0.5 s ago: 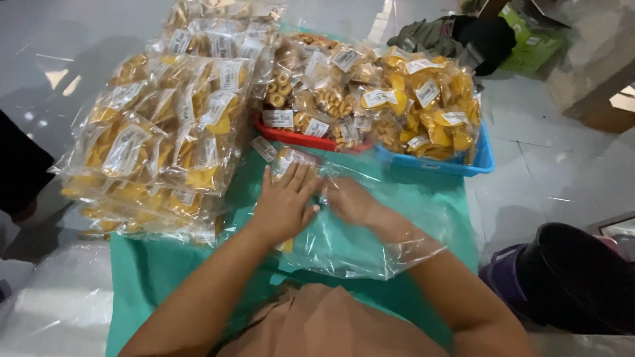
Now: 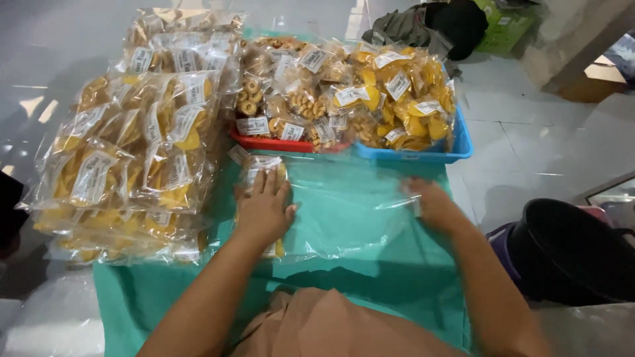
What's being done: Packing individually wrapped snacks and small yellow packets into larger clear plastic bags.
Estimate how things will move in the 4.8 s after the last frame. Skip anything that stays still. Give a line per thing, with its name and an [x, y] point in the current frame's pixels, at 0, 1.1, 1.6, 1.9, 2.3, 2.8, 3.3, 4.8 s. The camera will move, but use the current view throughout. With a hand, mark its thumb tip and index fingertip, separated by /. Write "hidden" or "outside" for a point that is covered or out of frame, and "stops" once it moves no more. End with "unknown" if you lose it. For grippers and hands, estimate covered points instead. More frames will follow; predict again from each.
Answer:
large clear plastic bag with a row of yellow packets: [322, 208] [329, 211] stops
left hand: [294, 207]/[288, 182] [308, 220]/[300, 191] [306, 223]/[302, 197] [321, 243]/[313, 208] [310, 218]/[304, 190] [310, 216]/[303, 189] [341, 245]/[338, 216] [347, 253]/[345, 205]
right hand: [413, 202]/[399, 190] [399, 203]/[410, 188] [307, 199]/[309, 185] [311, 190]/[317, 183] [306, 191]/[309, 169] [369, 190]/[374, 173] [332, 199]/[329, 175] [411, 193]/[423, 179]

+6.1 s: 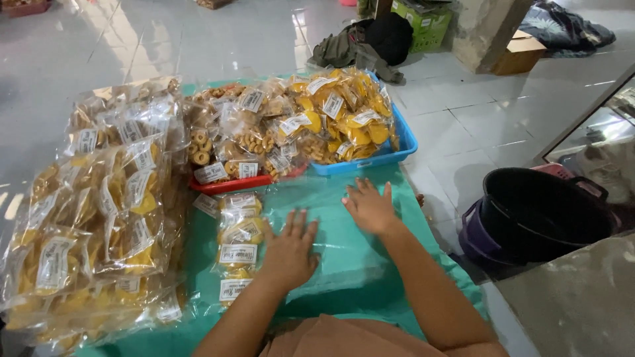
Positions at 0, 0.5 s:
right hand: [345, 200]/[349, 190] [329, 210]/[326, 198]

